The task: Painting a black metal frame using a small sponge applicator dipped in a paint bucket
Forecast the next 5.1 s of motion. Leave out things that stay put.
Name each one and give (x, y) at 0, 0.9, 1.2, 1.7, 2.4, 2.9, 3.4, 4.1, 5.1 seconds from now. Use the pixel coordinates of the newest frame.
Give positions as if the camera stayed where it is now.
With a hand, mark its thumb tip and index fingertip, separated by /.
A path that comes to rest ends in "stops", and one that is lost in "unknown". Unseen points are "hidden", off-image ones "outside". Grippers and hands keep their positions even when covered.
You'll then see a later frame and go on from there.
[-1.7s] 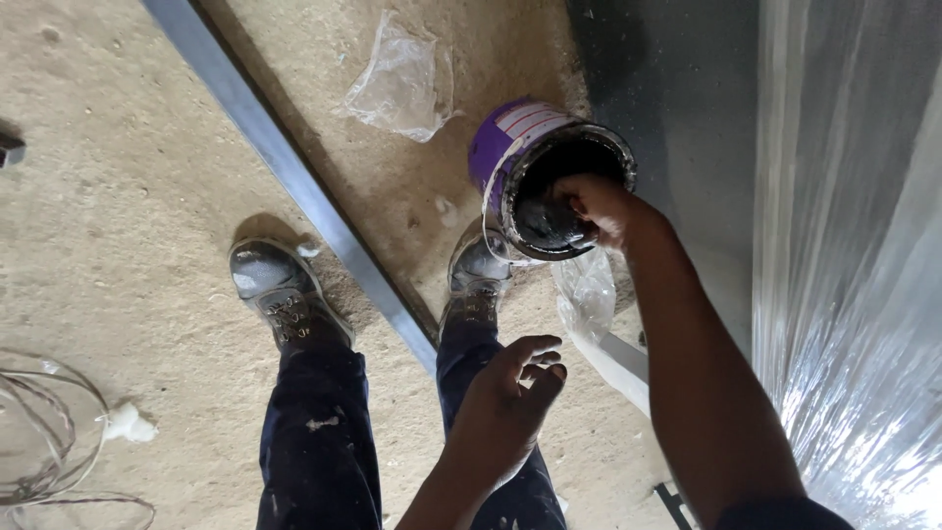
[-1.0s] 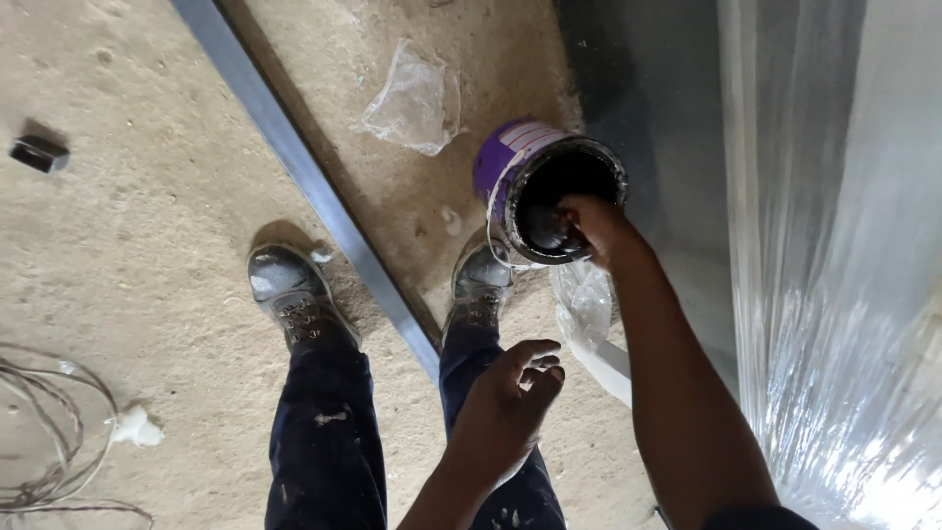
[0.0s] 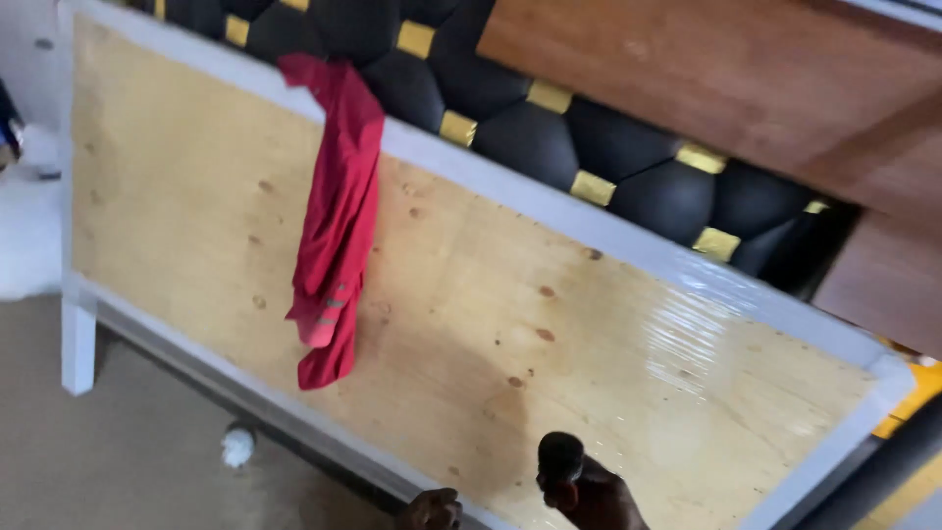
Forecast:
black paint-soaked sponge applicator: (561, 458) (858, 352) (906, 287) outside outside outside outside outside outside
left hand: (458, 480)/(468, 488) (648, 396)/(651, 409) (714, 357)/(724, 359) (737, 309)/(749, 314) (769, 112)/(776, 125) (769, 47)/(775, 61) (758, 58)/(752, 74) (774, 67)/(764, 82) (788, 63)/(771, 79)
right hand: (591, 462)/(586, 477) (875, 371)/(874, 353) outside/(918, 298) outside outside outside outside outside outside

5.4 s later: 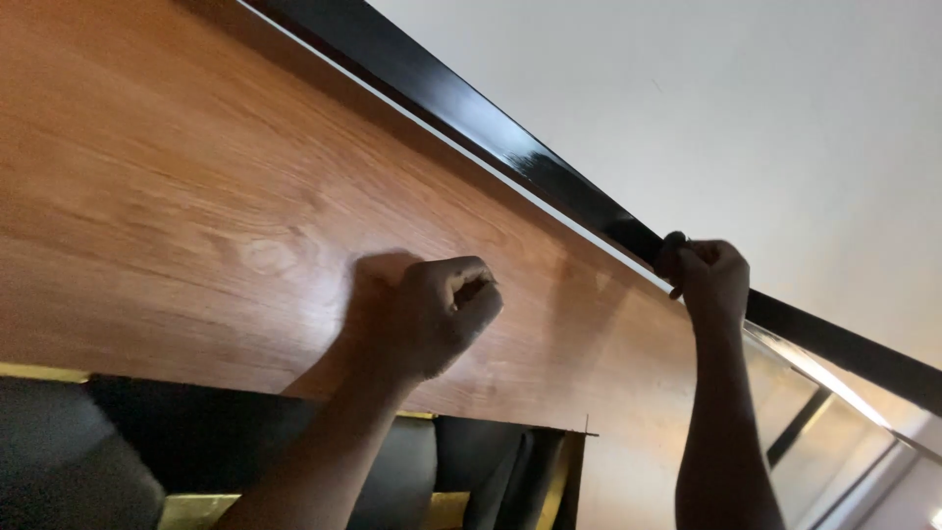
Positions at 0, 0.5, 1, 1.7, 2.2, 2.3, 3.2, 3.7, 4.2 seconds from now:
black paint-soaked sponge applicator: (673, 256) (455, 112) outside (626, 287) (623, 271) (605, 258) (203, 8) hidden (204, 359)
left hand: (498, 294)/(487, 318) (90, 80)/(75, 157) outside/(44, 137) (334, 266)/(330, 291) (356, 329)/(354, 338) (363, 326)/(360, 333) outside unknown
right hand: (681, 253)/(687, 251) (469, 111)/(471, 115) outside (636, 296)/(638, 290) (623, 279)/(630, 273) (607, 270)/(613, 265) (230, 28)/(219, 4) outside (252, 360)/(222, 342)

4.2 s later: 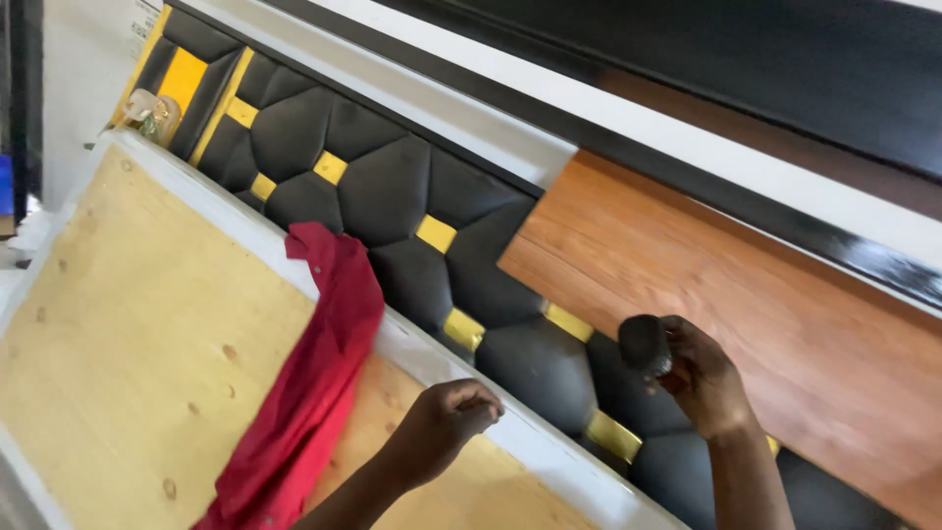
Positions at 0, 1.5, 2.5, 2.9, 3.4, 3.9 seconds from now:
black paint-soaked sponge applicator: (645, 346) outside hidden hidden outside outside
left hand: (492, 413)/(498, 422) outside outside outside outside outside
right hand: (664, 353)/(653, 341) outside outside outside outside outside

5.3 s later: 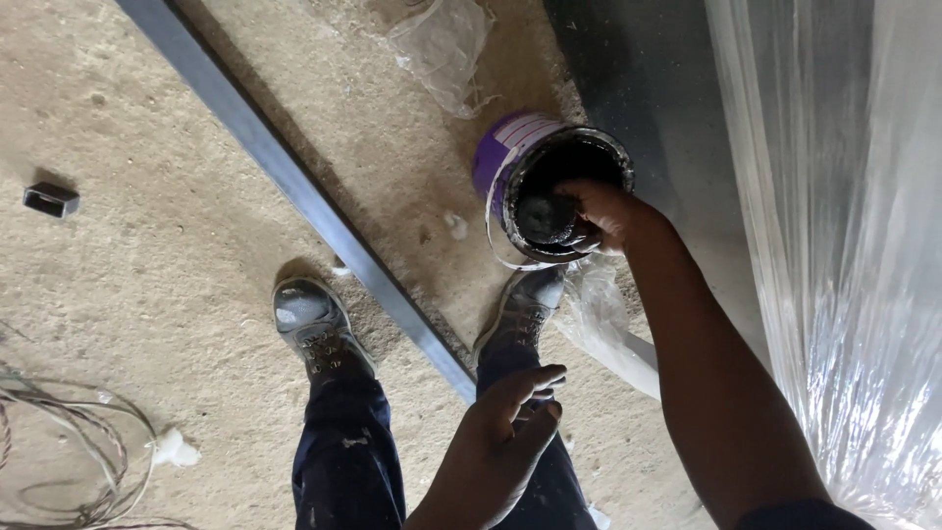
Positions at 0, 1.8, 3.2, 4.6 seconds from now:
black paint-soaked sponge applicator: (546, 218) (756, 331) hidden hidden
left hand: (554, 407)/(565, 368) outside/(628, 472) unknown
right hand: (553, 191)/(547, 203) (843, 311)/(777, 275) unknown

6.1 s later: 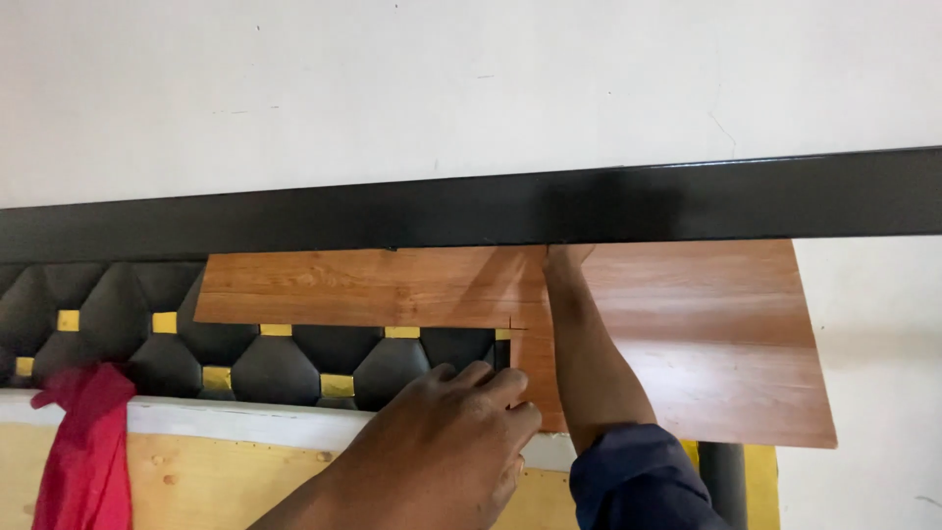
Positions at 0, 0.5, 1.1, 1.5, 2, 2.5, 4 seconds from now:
black paint-soaked sponge applicator: hidden (567, 233) (660, 264) (856, 281) (302, 217) (447, 165) outside
left hand: (512, 457)/(503, 451) (516, 448)/(492, 449) outside outside outside outside outside
right hand: (550, 212)/(552, 213) (569, 220)/(579, 224) (670, 278)/(661, 254) (880, 347)/outside (297, 236)/(302, 197) (472, 193)/(456, 156) outside

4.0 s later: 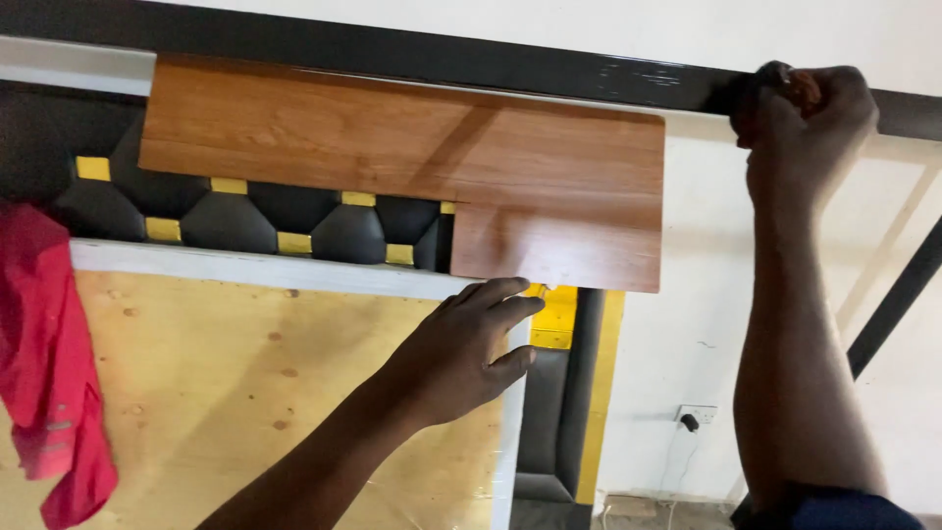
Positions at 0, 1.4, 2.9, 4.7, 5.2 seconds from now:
black paint-soaked sponge applicator: (765, 97) (513, 91) (176, 46) hidden hidden
left hand: (529, 356)/(538, 309) (219, 394)/(254, 357) outside/(43, 323) (241, 322)/(282, 306) (198, 307)/(242, 291)
right hand: (767, 103)/(781, 100) (516, 99)/(520, 90) (178, 55)/(195, 54) unknown

